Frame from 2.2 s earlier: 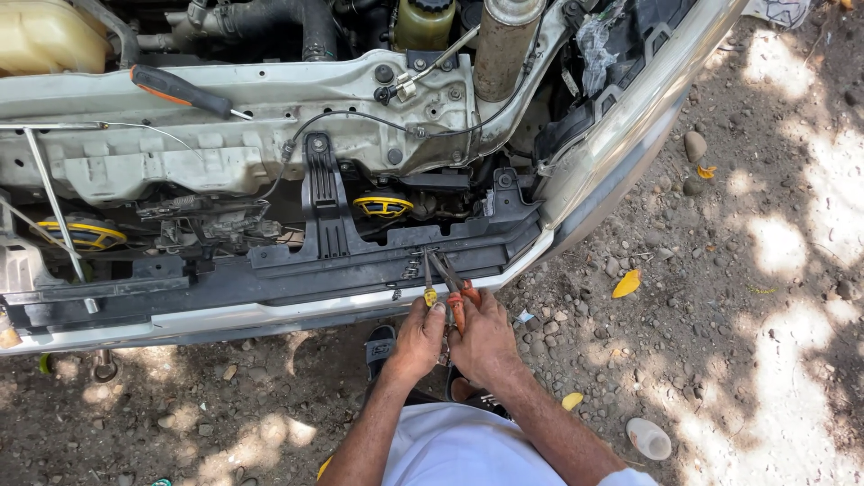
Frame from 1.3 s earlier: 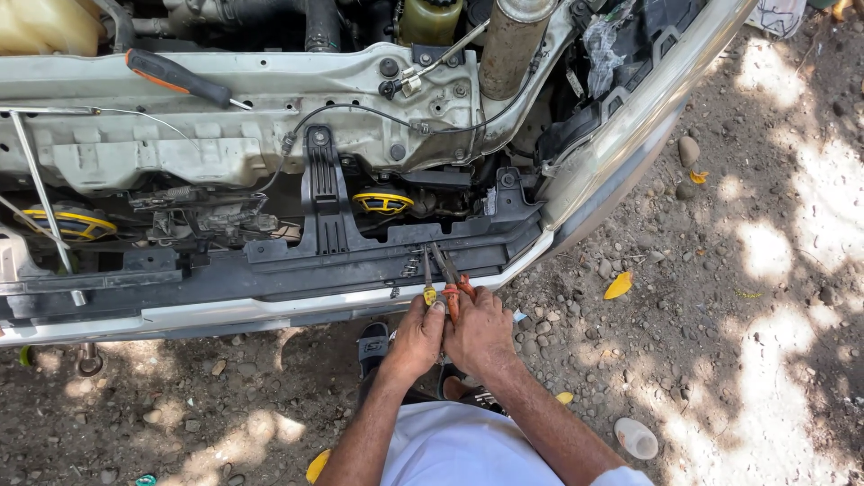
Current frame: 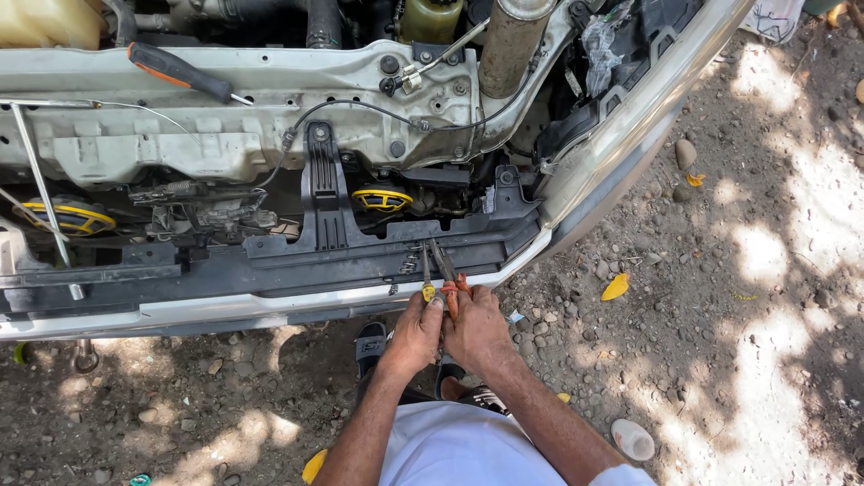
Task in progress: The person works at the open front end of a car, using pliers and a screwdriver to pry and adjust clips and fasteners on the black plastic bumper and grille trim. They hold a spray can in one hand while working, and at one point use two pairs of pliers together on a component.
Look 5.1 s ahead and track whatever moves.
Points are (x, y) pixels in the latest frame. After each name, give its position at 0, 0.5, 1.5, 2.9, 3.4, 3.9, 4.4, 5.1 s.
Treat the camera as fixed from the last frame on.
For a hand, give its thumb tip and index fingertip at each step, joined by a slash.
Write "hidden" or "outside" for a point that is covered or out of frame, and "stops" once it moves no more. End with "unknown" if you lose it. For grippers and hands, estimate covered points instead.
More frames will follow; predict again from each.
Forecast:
yellow-handled needle-nose pliers: (428, 288) (429, 288) (431, 287) (432, 287) (419, 288) (406, 249) (418, 220) (435, 285)
orange-handled pliers: (452, 283) (452, 286) (453, 286) (454, 287) (466, 320) (509, 355) (507, 347) (471, 355)
left hand: (437, 300)/(434, 302) (438, 300)/(435, 303) (440, 297)/(439, 305) (442, 297)/(442, 300) (427, 298)/(426, 295) (403, 253)/(416, 261) (405, 219)/(424, 241) (441, 291)/(442, 299)
right hand: (449, 318)/(459, 293) (451, 317)/(451, 298) (450, 317)/(452, 304) (454, 317)/(451, 308) (471, 358)/(467, 342) (511, 383)/(505, 363) (512, 372)/(509, 351) (471, 391)/(457, 367)

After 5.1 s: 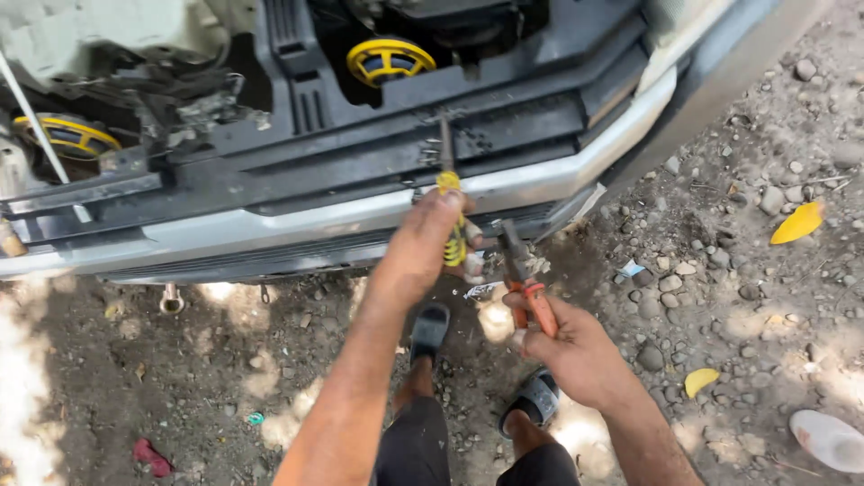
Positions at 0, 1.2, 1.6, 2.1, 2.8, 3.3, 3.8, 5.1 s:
yellow-handled needle-nose pliers: (450, 189) (424, 226) (433, 222) (451, 225) (464, 222) (465, 221) (468, 223) (455, 218)
orange-handled pliers: (527, 289) (472, 213) (472, 215) (487, 213) (499, 211) stops
left hand: (453, 197)/(470, 210) (424, 258)/(427, 220) (440, 253)/(424, 217) (454, 253)/(461, 214) (466, 230)/(472, 226) (471, 237)/(476, 224) (476, 239)/(471, 237) (478, 232)/(464, 223)
right hand: (524, 338)/(508, 304) (462, 261)/(471, 231) (463, 256)/(474, 243) (477, 255)/(482, 247) (499, 247)/(503, 248) (501, 246)/(501, 242) (499, 250)/(501, 246) (502, 256)/(500, 254)

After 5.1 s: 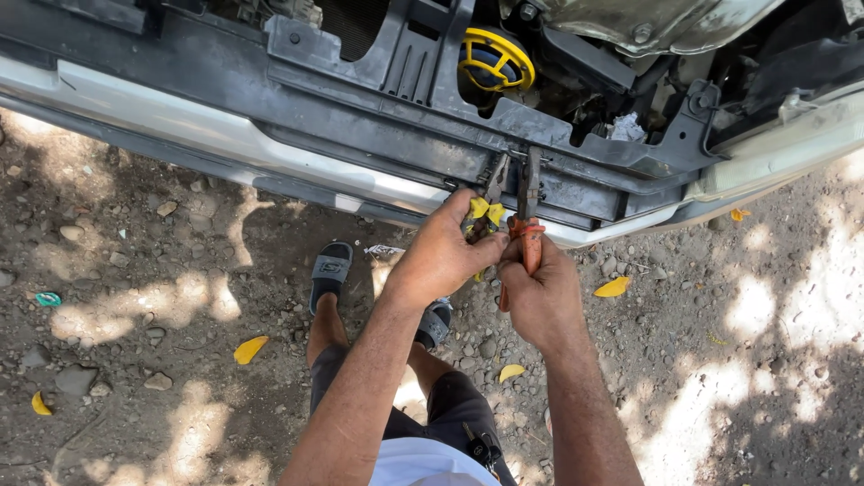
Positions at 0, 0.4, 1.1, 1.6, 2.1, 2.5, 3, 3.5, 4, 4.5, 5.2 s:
yellow-handled needle-nose pliers: (486, 211) (483, 211) (481, 211) (473, 212) (483, 219) (453, 243) (456, 238) (458, 243) (441, 234) stops
orange-handled pliers: (525, 228) (526, 228) (528, 229) (527, 232) (530, 233) (525, 207) (554, 220) (551, 214) (528, 203) (511, 205) (513, 210)
left hand: (506, 238)/(489, 219) (503, 231)/(493, 211) (496, 236)/(494, 222) (478, 231)/(480, 230) (485, 232)/(497, 231) (460, 265)/(463, 249) (468, 264)/(480, 232) (473, 269)/(483, 238) (450, 258)/(460, 237) (451, 261)/(458, 242) (455, 260)/(460, 235)
right hand: (508, 267)/(506, 264) (509, 267)/(507, 264) (514, 270)/(514, 266) (516, 272)/(515, 268) (515, 275)/(507, 264) (507, 257)/(495, 228) (564, 234)/(539, 194) (550, 227)/(539, 199) (506, 234)/(498, 202) (485, 227)/(480, 213) (479, 231)/(484, 219)

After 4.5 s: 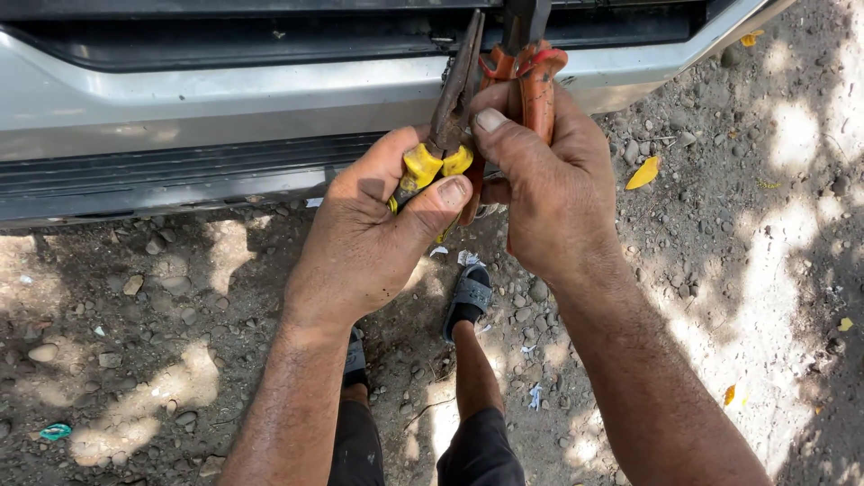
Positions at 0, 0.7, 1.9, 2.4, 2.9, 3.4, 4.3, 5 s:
yellow-handled needle-nose pliers: (437, 162) (441, 163) (453, 116) (454, 83) (388, 106) (416, 117) (440, 126) (451, 115)
orange-handled pliers: (521, 74) (524, 89) (547, 200) (526, 170) (484, 142) (480, 144) (481, 148) (485, 138)
left hand: (462, 184)/(463, 160) (466, 186)/(461, 154) (472, 123)/(462, 75) (481, 102)/(490, 54) (431, 134)/(431, 103) (446, 146)/(441, 120) (465, 152)/(465, 116) (476, 143)/(485, 114)
right hand: (493, 119)/(480, 107) (486, 135)/(486, 120) (530, 254)/(523, 233) (513, 221)/(508, 192) (450, 180)/(462, 159) (451, 164)/(462, 158) (458, 189)/(461, 170) (460, 167)/(461, 171)

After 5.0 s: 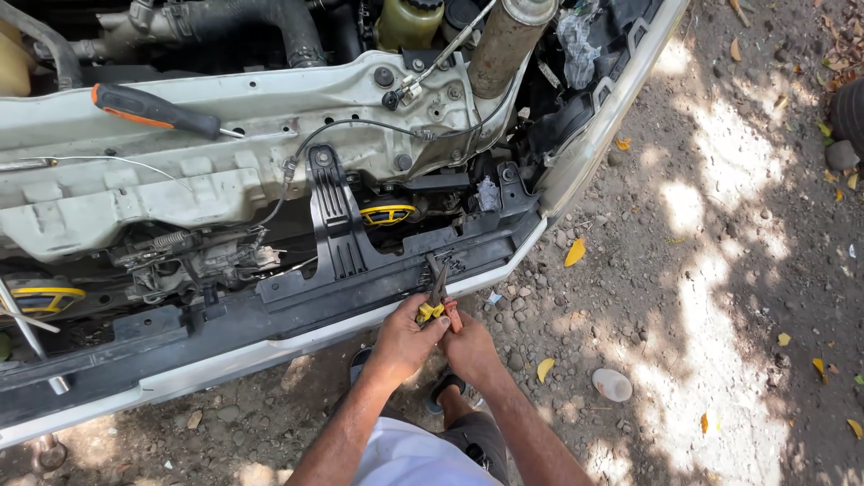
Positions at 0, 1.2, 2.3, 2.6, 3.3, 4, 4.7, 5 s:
yellow-handled needle-nose pliers: (431, 309) (437, 307) (442, 298) (445, 297) (445, 296) (433, 302) (422, 301) (423, 319)
orange-handled pliers: (450, 306) (456, 306) (463, 298) (464, 299) (466, 297) (455, 303) (443, 303) (469, 323)
left hand: (446, 320)/(446, 302) (450, 319)/(451, 302) (459, 309)/(458, 293) (460, 308)/(461, 293) (460, 306)/(461, 292) (450, 312)/(448, 299) (439, 310)/(438, 297) (437, 318)/(431, 312)
right hand: (442, 327)/(443, 325) (450, 326)/(448, 313) (457, 318)/(462, 299) (460, 320)/(467, 310) (456, 314)/(459, 308) (450, 330)/(450, 304) (438, 316)/(440, 310) (463, 344)/(456, 333)

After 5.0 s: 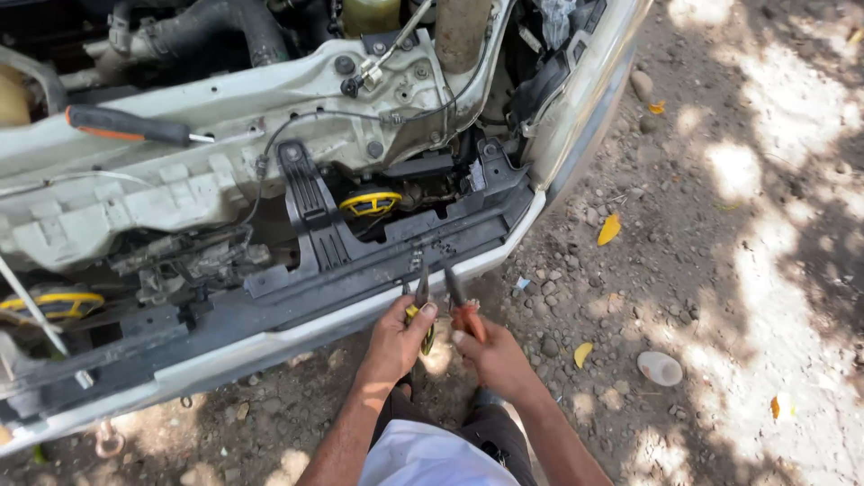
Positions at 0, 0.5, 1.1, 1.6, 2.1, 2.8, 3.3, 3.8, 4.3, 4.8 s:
yellow-handled needle-nose pliers: (419, 311) (551, 376) (568, 371) (500, 329) (487, 306) (406, 226) (393, 221) stops
orange-handled pliers: (463, 312) (579, 358) (597, 361) (525, 303) (501, 278) (468, 296) (456, 279) (450, 275) stops
left hand: (431, 309)/(428, 304) (427, 266)/(431, 259) (412, 238)/(419, 238) (405, 247)/(415, 248) (415, 264)/(423, 258) (427, 219)/(424, 207) (423, 239)/(412, 220) (421, 243)/(416, 216) (422, 242)/(417, 214) (420, 243)/(417, 226)
right hand: (456, 333)/(452, 323) (559, 387)/(555, 369) (574, 384)/(573, 368) (514, 345)/(514, 333) (498, 321)/(490, 301) (473, 333)/(465, 313) (462, 317)/(453, 291) (452, 312)/(450, 283) stops

